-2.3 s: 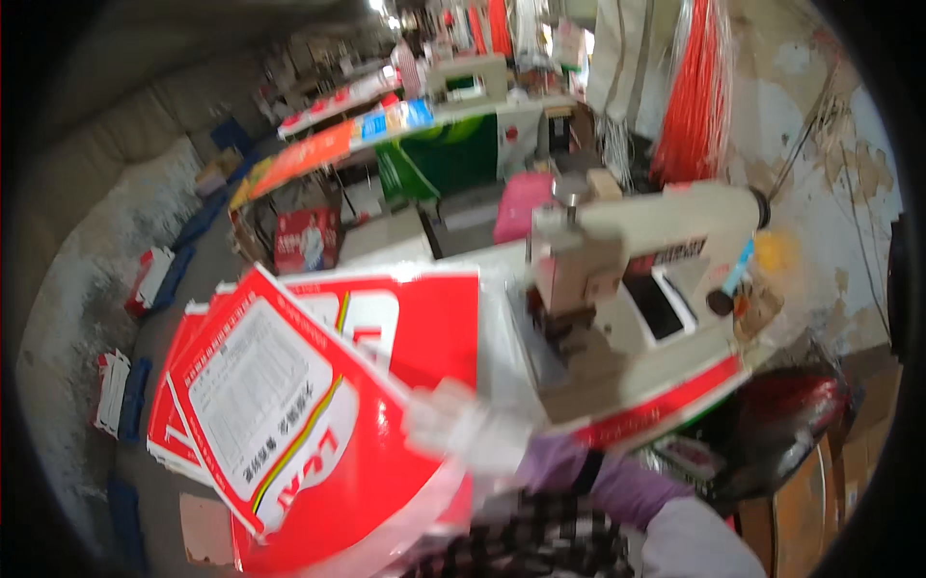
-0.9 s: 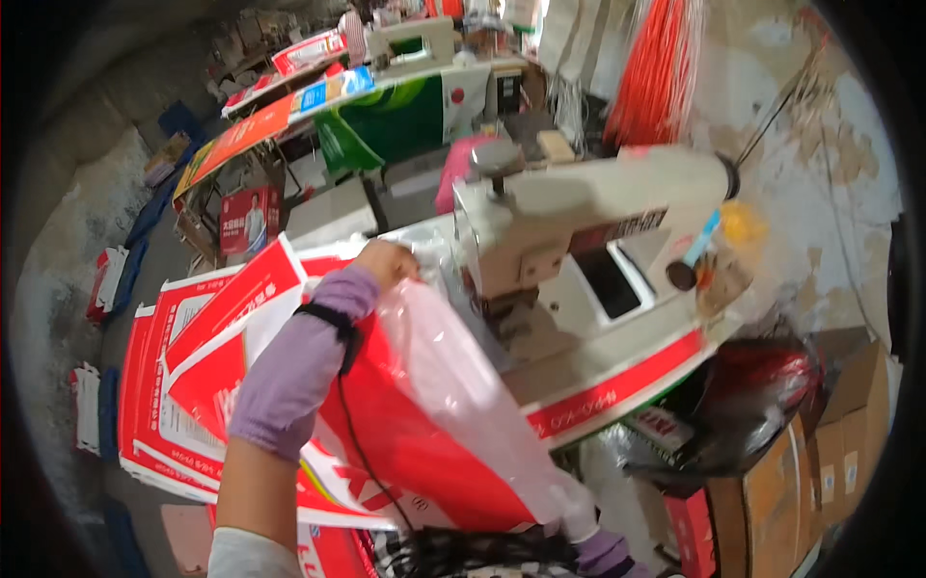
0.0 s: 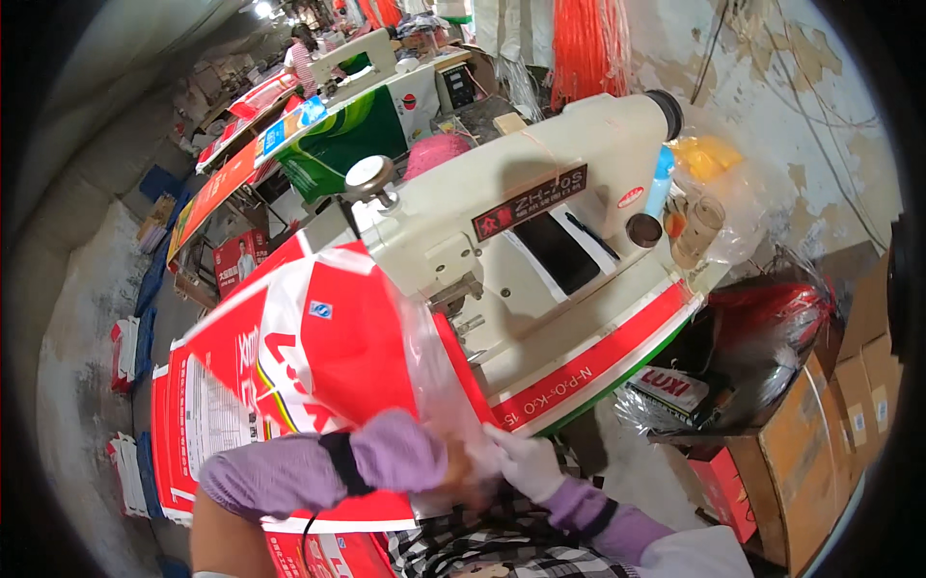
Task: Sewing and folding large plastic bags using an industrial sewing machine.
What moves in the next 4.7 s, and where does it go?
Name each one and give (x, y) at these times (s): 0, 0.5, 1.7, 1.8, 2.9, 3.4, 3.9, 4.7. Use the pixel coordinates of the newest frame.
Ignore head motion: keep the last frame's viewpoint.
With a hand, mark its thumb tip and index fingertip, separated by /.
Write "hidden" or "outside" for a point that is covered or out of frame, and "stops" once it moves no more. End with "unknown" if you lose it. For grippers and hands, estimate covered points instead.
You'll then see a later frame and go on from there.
red and white LUXI plastic bag: (326, 354) (300, 405) (360, 385) (366, 381) (313, 408) (252, 415) (259, 444) (287, 439)
left hand: (430, 398)/(427, 395) (419, 507)/(427, 501) (452, 495)/(442, 470) (445, 477)/(437, 459) (197, 371)/(197, 362) (117, 449)/(116, 442) (412, 361)/(402, 341) (430, 563)/(443, 533)
right hand: (499, 449)/(489, 427) (430, 456)/(414, 455) (439, 386)/(435, 345) (450, 382)/(448, 342) (472, 402)/(468, 375) (437, 506)/(424, 485) (474, 515)/(476, 517) (507, 509)/(508, 505)

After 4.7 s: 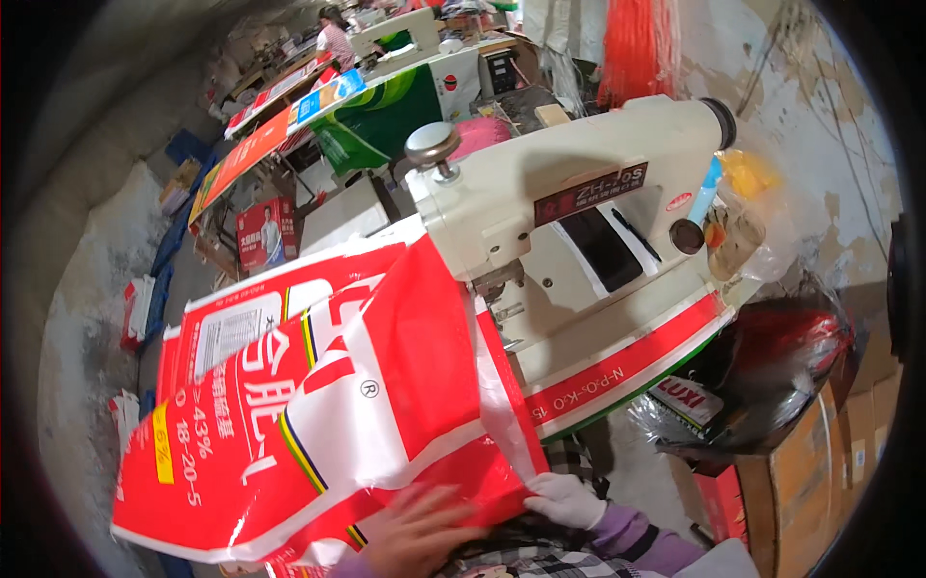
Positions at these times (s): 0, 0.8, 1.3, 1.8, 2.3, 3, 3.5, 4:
red and white LUXI plastic bag: (311, 412) (259, 411) (263, 539) (324, 557) (315, 554) stops
red and white LUXI plastic bag: (268, 311) (268, 311) (268, 311) (268, 311) (260, 402) (275, 402) (280, 397) (269, 395)
left hand: (441, 553)/(462, 523) (230, 503)/(238, 496) outside outside (438, 484)/(417, 466) (427, 452)/(417, 428) (416, 465)/(395, 446) (378, 450)/(374, 432)
right hand: (526, 505)/(527, 501) (381, 546)/(380, 531) (365, 500)/(333, 485) (408, 482)/(410, 481) (425, 536)/(419, 529) (435, 432)/(449, 440) (415, 447)/(429, 444) (382, 468)/(393, 463)

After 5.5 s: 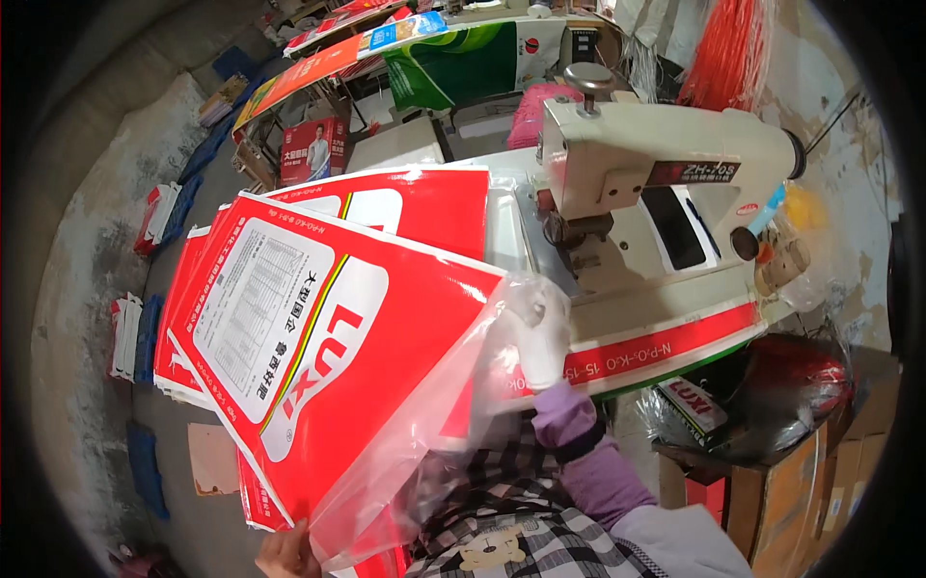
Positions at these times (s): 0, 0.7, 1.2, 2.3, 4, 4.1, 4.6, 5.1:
red and white LUXI plastic bag: (318, 347) (309, 367) (287, 408) (404, 329) (418, 259) (390, 279) (377, 282) (369, 306)
left hand: (299, 534)/(304, 521) (271, 541)/(261, 522) (176, 457)/(175, 445) (522, 237)/(518, 229) (569, 348)/(581, 326) (536, 471)/(521, 465) (543, 498)/(543, 492) (579, 485)/(600, 465)
right hand: (511, 309)/(537, 285) (499, 355)/(511, 350) (394, 453)/(387, 446) (588, 448)/(582, 424) (558, 339)/(557, 313) (546, 317)/(548, 310) (540, 358)/(562, 315) (528, 289)/(535, 279)

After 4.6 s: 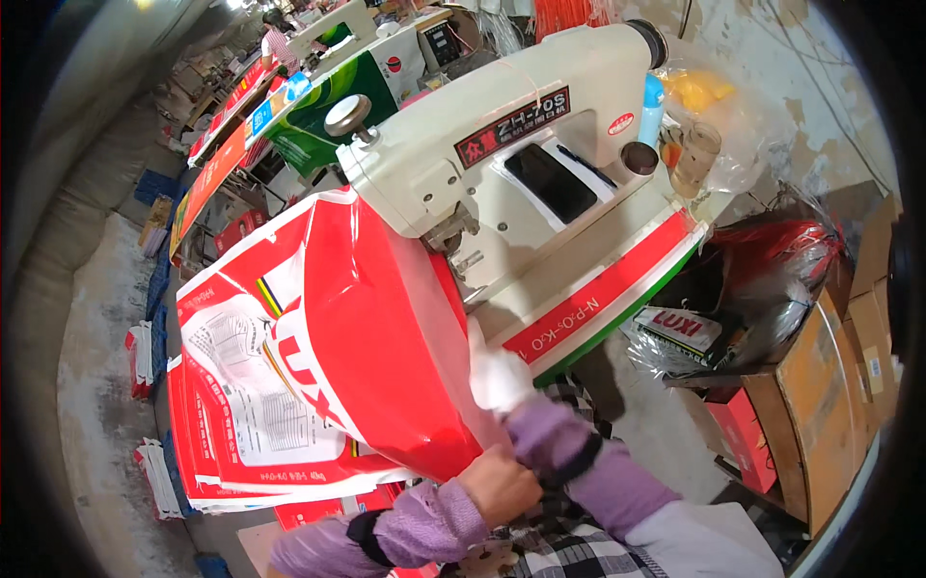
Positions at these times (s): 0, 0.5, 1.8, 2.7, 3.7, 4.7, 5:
red and white LUXI plastic bag: (326, 347) (338, 355) (295, 410) (323, 376) (285, 397) (342, 575) (344, 538)
left hand: (510, 496)/(508, 491) (528, 479)/(545, 454) (410, 308)/(424, 285) (300, 508)/(276, 479) (339, 534)/(367, 521) outside outside
right hand: (473, 365)/(479, 317) (446, 304)/(451, 291) (498, 444)/(503, 453) (504, 382)/(511, 378) (448, 338)/(444, 335) (408, 479)/(408, 477) (431, 454)/(417, 450)

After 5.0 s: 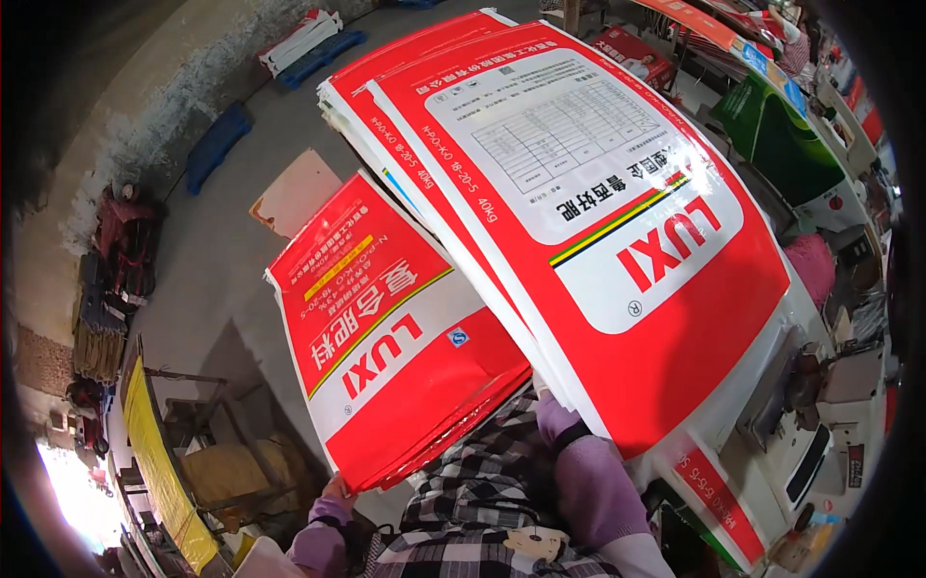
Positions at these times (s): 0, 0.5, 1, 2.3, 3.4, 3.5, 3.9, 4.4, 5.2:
red and white LUXI plastic bag: (388, 325) (400, 341) stops
red and white LUXI plastic bag: (593, 210) (593, 210) (614, 195) (631, 209) (630, 213) (629, 215) (630, 210) (634, 203) (594, 215)
left hand: (348, 480)/(350, 471) (345, 392)/(345, 372) (624, 441)/(635, 420) (642, 424)/(641, 422) (641, 351)/(628, 389) (643, 354)/(629, 390) (648, 363)/(637, 389) (615, 391)/(603, 395) (419, 443)/(448, 429)
right hand: (538, 386)/(538, 369) (496, 425)/(495, 421) (626, 510)/(631, 492) (670, 424)/(658, 419) (643, 440)/(653, 439) (643, 440)/(652, 439) (641, 442)/(646, 440) (621, 439)/(624, 425) (660, 372)/(660, 366)

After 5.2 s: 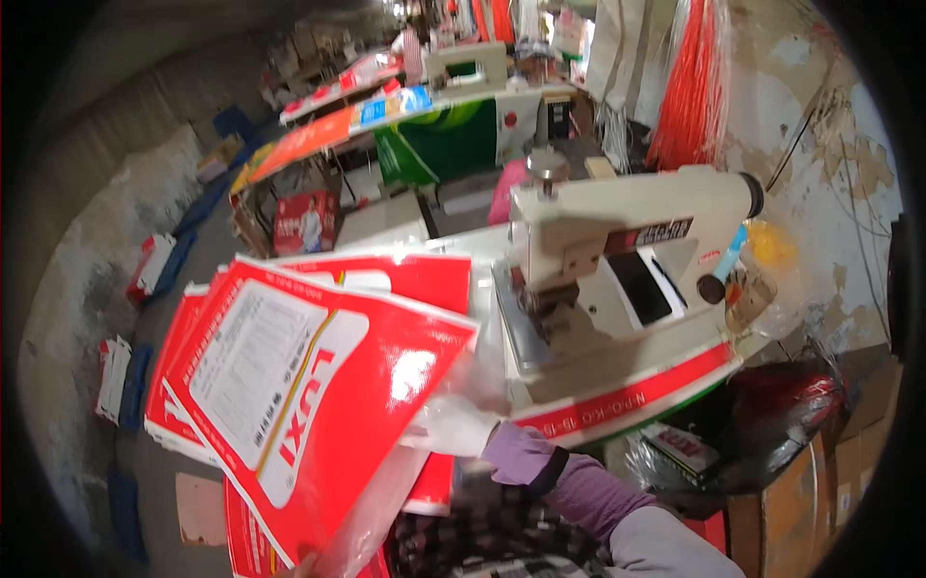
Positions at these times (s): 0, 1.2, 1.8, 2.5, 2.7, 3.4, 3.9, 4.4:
red and white LUXI plastic bag: (304, 383) (264, 414) (436, 415) (415, 294) (378, 337) (406, 380) (421, 309) (374, 338)
left hand: (312, 572)/(312, 554) (163, 413)/(160, 403) (498, 308)/(511, 308) (379, 390)/(385, 375) (458, 506)/(448, 511) (497, 531)/(491, 524) (509, 448)/(515, 429) (527, 500)/(517, 497)
right hand: (418, 422)/(425, 414) (350, 499)/(341, 484) (601, 507)/(590, 489) (542, 376)/(537, 363) (479, 416)/(471, 396) (537, 477)/(543, 440) (530, 403)/(550, 366) (517, 376)/(532, 346)

